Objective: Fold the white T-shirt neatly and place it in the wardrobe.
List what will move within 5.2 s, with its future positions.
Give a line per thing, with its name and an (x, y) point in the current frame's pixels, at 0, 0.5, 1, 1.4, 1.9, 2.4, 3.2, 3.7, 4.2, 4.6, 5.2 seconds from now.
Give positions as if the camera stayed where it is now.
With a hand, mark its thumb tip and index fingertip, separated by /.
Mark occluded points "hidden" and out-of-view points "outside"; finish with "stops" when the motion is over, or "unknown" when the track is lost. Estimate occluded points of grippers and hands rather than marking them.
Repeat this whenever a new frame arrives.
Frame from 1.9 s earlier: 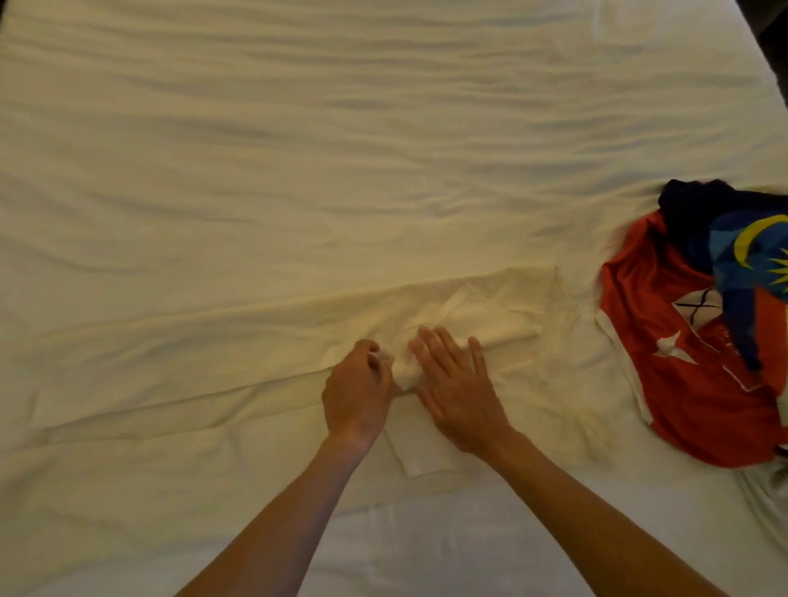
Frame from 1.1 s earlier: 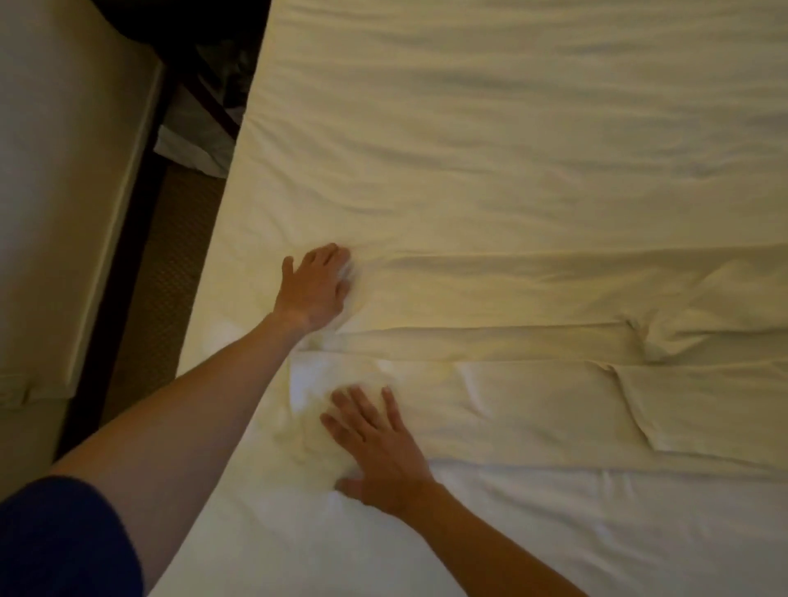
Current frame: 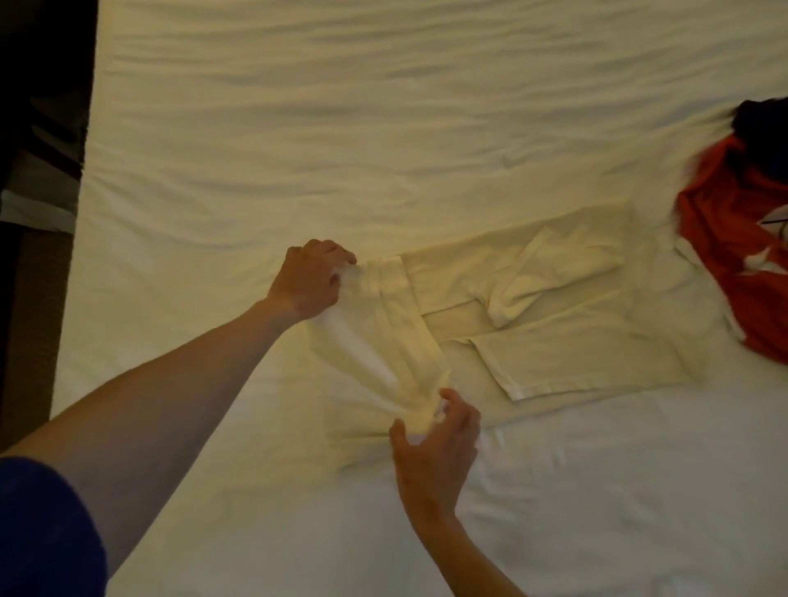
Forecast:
white T-shirt with number 18 football player print: (499, 326) (483, 330) (437, 389) (469, 366) (477, 357) (472, 367) (483, 433) (483, 433) (535, 424) (694, 328) (491, 432)
left hand: (333, 277)/(350, 264) (295, 327)/(328, 308) (314, 345)/(281, 333) (473, 281)/(458, 266) (466, 252)/(437, 256) (394, 336)/(388, 360) (388, 392)/(352, 364) (514, 359)/(512, 310) (603, 348)/(595, 335) (739, 201)/(748, 168) (367, 400)/(367, 390)
right hand: (400, 422)/(433, 394) (345, 438)/(349, 439) (417, 517)/(427, 510) (578, 389)/(570, 390) (609, 386)/(618, 394) (516, 447)/(509, 443) (585, 399)/(618, 364) (583, 489)/(616, 458) (650, 472)/(658, 483) outside (435, 580)/(440, 541)

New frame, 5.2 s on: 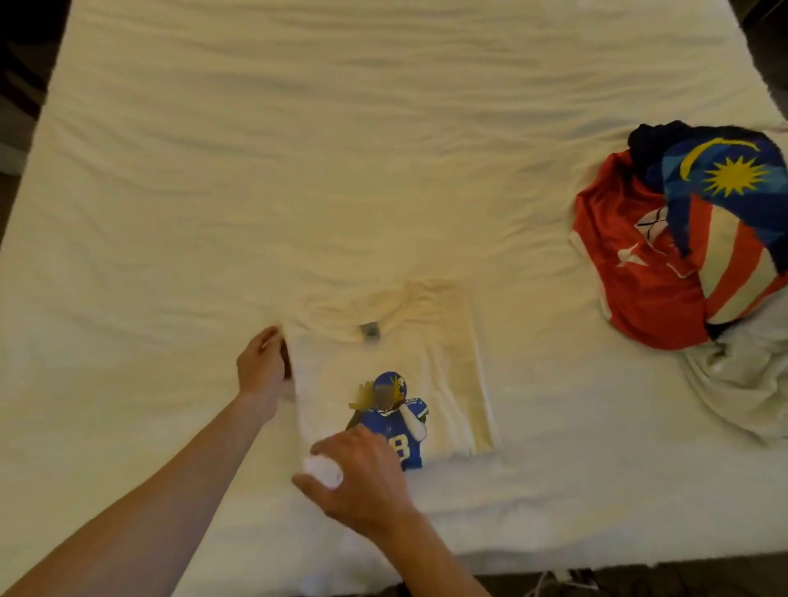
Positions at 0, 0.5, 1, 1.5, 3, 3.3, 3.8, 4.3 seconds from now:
white T-shirt with number 18 football player print: (388, 379) (379, 398) (372, 403) (377, 400) hidden hidden hidden hidden
left hand: (278, 339)/(281, 332) (288, 437)/(295, 457) (283, 393)/(251, 370) (290, 371)/(278, 382) unknown
right hand: (298, 473)/(313, 449) (470, 422)/(465, 441) (433, 379)/(454, 341) (456, 362)/(469, 352) unknown

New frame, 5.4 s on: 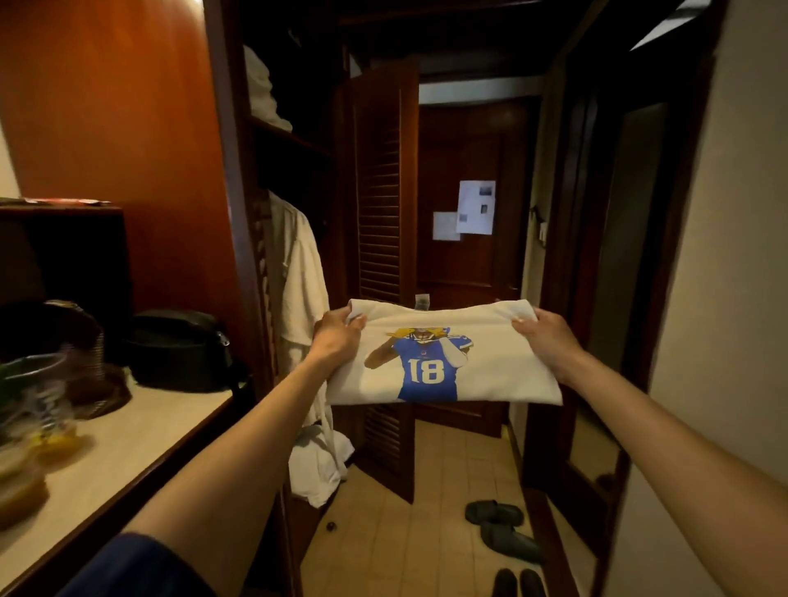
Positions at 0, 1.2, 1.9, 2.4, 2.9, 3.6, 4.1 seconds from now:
white T-shirt with number 18 football player print: (441, 352) (322, 303) (258, 363) (255, 432) (217, 487) stops
left hand: (362, 312)/(362, 310) (282, 292)/(283, 295) (220, 370)/(210, 380) (222, 453)/(228, 453) (202, 510)/(191, 525) (219, 504)/(204, 508) (219, 507)/(200, 514)
right hand: (514, 320)/(506, 315) (346, 286)/(341, 285) (265, 342)/(262, 340) (261, 413)/(256, 414) (241, 468)/(241, 468) (241, 475)/(231, 469) (236, 489)/(225, 483)

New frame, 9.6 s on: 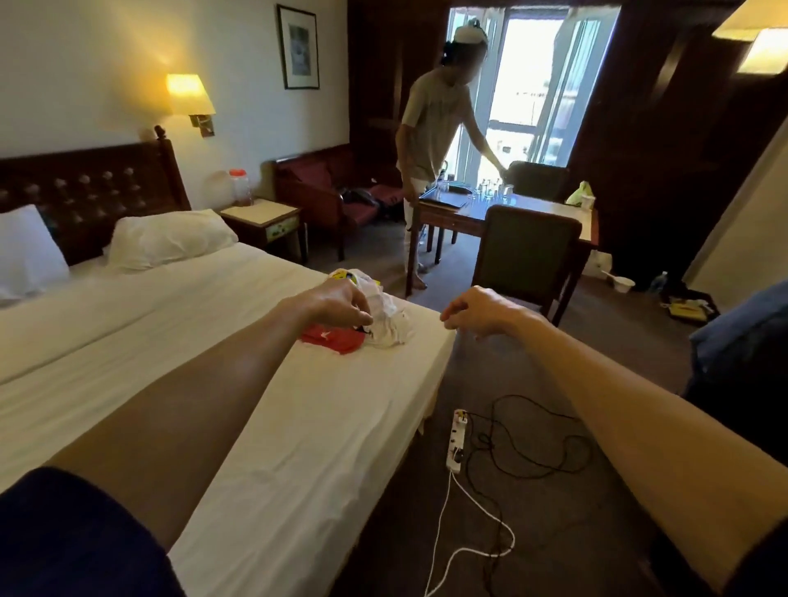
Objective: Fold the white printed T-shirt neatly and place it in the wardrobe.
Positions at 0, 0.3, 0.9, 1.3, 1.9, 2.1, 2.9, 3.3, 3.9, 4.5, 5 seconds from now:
white T-shirt with colourful Colour Run print: (376, 304) (376, 304) (376, 304) (361, 295) (356, 287) (348, 276) (202, 203) (153, 192) (198, 190) (200, 191) (211, 199)
left hand: (373, 319)/(372, 323) (354, 267)/(352, 269) (347, 258)/(347, 261) (353, 277)/(361, 274) (351, 268)/(351, 269) (337, 247)/(333, 248) (172, 47)/(182, 58) (93, 40)/(81, 34) (105, 69)/(91, 54) (127, 55)/(116, 78) (69, 34)/(68, 53)
right hand: (443, 321)/(441, 319) (407, 268)/(405, 269) (384, 261)/(381, 265) (377, 288)/(381, 289) (374, 268)/(373, 272) (356, 242)/(352, 240) (216, 140)/(225, 139) (178, 54)/(183, 63) (195, 32)/(185, 35) (213, 38)/(213, 53) (215, 43)/(213, 47)

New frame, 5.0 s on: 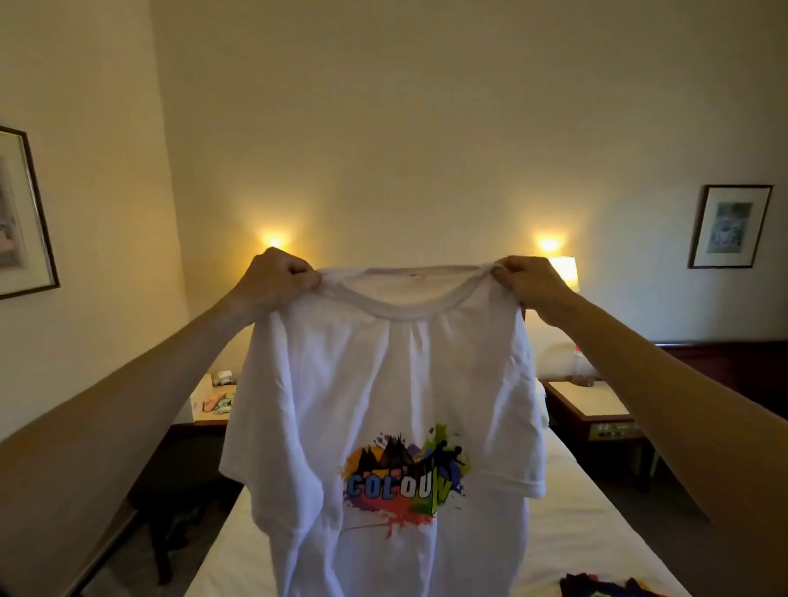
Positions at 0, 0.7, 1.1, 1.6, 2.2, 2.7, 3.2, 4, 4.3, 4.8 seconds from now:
white T-shirt with colourful Colour Run print: (400, 455) (390, 436) (379, 430) (385, 462) (375, 462) (370, 513) (245, 467) outside outside outside
left hand: (314, 277)/(301, 295) (318, 252)/(312, 260) (291, 230)/(295, 240) (301, 264)/(300, 273) (312, 303)/(306, 313) (269, 383)/(274, 397) (197, 348)/(215, 352) outside outside outside
right hand: (493, 267)/(488, 271) (482, 256)/(484, 273) (475, 250)/(472, 265) (468, 296)/(476, 295) (478, 286)/(480, 303) (436, 364)/(426, 363) (343, 331)/(346, 332) outside outside outside

